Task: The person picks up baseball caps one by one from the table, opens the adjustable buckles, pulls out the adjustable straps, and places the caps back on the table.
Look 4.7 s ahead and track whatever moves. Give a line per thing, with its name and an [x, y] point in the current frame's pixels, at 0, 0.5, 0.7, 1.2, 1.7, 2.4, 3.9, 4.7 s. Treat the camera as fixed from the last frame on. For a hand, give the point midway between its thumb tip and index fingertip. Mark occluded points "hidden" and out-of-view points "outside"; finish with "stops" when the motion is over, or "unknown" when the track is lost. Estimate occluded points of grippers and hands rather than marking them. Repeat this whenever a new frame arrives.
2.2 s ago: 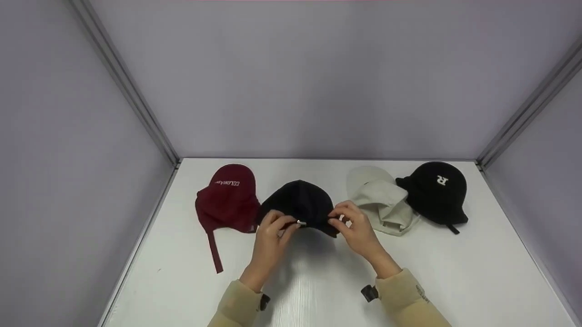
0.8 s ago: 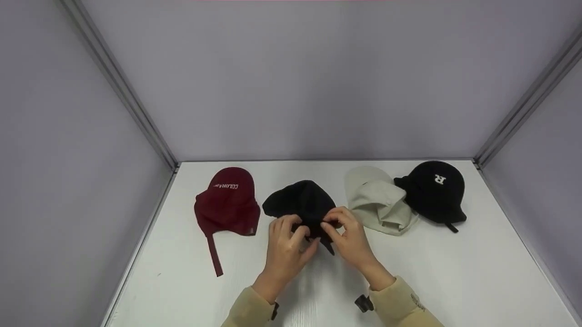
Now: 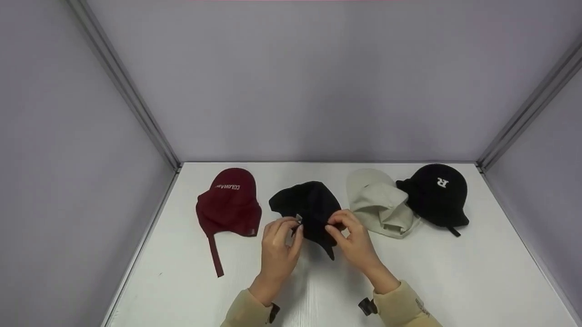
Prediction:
right hand: [326, 227] [326, 227] [321, 226] [320, 230] [321, 236] [328, 233] [316, 235] [314, 228]

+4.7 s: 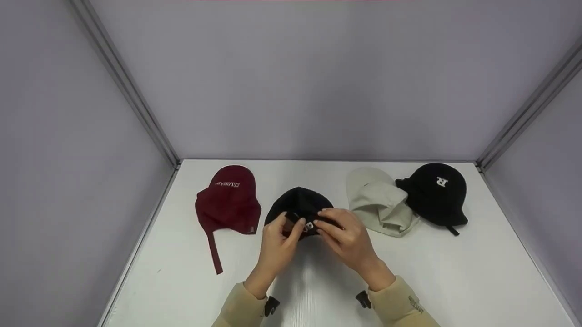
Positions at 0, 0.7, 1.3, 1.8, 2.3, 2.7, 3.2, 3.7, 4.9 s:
black baseball cap with tiny lettering: [300, 210] [312, 232] [315, 258] [315, 259] [316, 260] [315, 261] [315, 263] [315, 262] [323, 248]
left hand: [300, 224] [300, 211] [304, 220] [305, 221] [305, 222] [303, 223] [305, 220] [302, 224] [296, 222]
right hand: [314, 226] [311, 208] [315, 214] [314, 216] [315, 216] [313, 217] [313, 219] [317, 215] [332, 202]

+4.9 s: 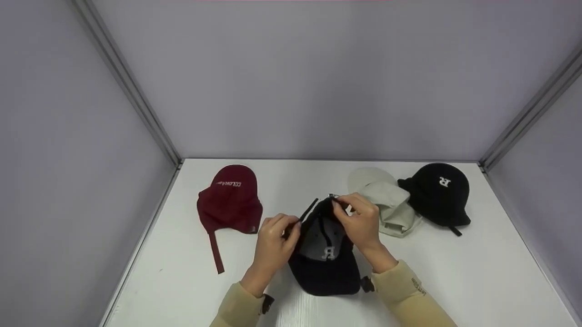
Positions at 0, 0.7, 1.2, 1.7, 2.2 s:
black baseball cap with tiny lettering: [325, 248] [324, 242] [326, 241] [327, 241] [319, 222]
left hand: [298, 222] [293, 222] [303, 237] [292, 225] [278, 194]
right hand: [334, 202] [335, 198] [335, 197] [338, 196] [343, 184]

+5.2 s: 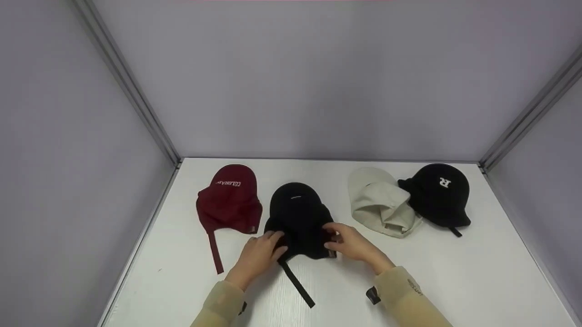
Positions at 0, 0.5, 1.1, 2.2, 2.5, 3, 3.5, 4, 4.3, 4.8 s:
burgundy baseball cap with white lettering: [230, 200] [230, 200] [227, 198] [214, 193] stops
black baseball cap with tiny lettering: [299, 223] [296, 214] [291, 203] [277, 199] stops
cream baseball cap: [382, 202] [382, 202] [382, 202] [382, 202] [382, 202] [382, 202] [382, 202] [380, 202] [377, 201] [367, 203]
left hand: [283, 240] [285, 227] [277, 222] [260, 220] [261, 221] [278, 231] [306, 234] [324, 233] [330, 232] [324, 230]
right hand: [323, 237] [311, 224] [304, 213] [305, 211] [325, 206] [356, 201] [382, 202] [395, 206] [390, 210] [373, 214]

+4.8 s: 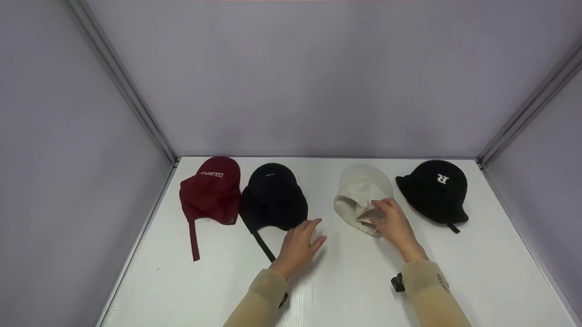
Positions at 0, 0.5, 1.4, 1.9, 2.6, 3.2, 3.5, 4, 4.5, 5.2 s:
cream baseball cap: [365, 200] [362, 200] [353, 213] [350, 221] [350, 229] [354, 231] [352, 228] [347, 226] [345, 223] [339, 218]
left hand: [322, 228] [325, 221] [329, 212] [329, 213] [328, 215] [332, 211] [331, 209] [325, 206] [318, 202] [304, 199]
right hand: [371, 211] [367, 209] [350, 219] [350, 223] [355, 224] [361, 218] [366, 217] [372, 225] [372, 222] [368, 211]

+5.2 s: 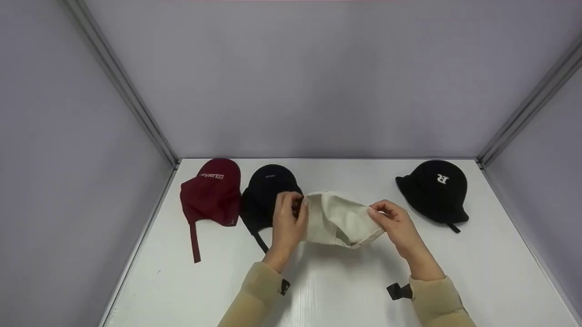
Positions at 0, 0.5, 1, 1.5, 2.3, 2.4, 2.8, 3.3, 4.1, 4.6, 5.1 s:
cream baseball cap: [339, 219] [330, 212] [327, 212] [328, 214] [325, 210] [324, 210] [323, 211] [322, 210] [321, 208] [321, 204] [323, 203]
left hand: [304, 200] [326, 222] [328, 224] [331, 217] [321, 208] [320, 208] [319, 209] [320, 209] [335, 230] [322, 223] [324, 223]
right hand: [367, 212] [360, 211] [356, 215] [355, 222] [351, 227] [348, 228] [342, 231] stops

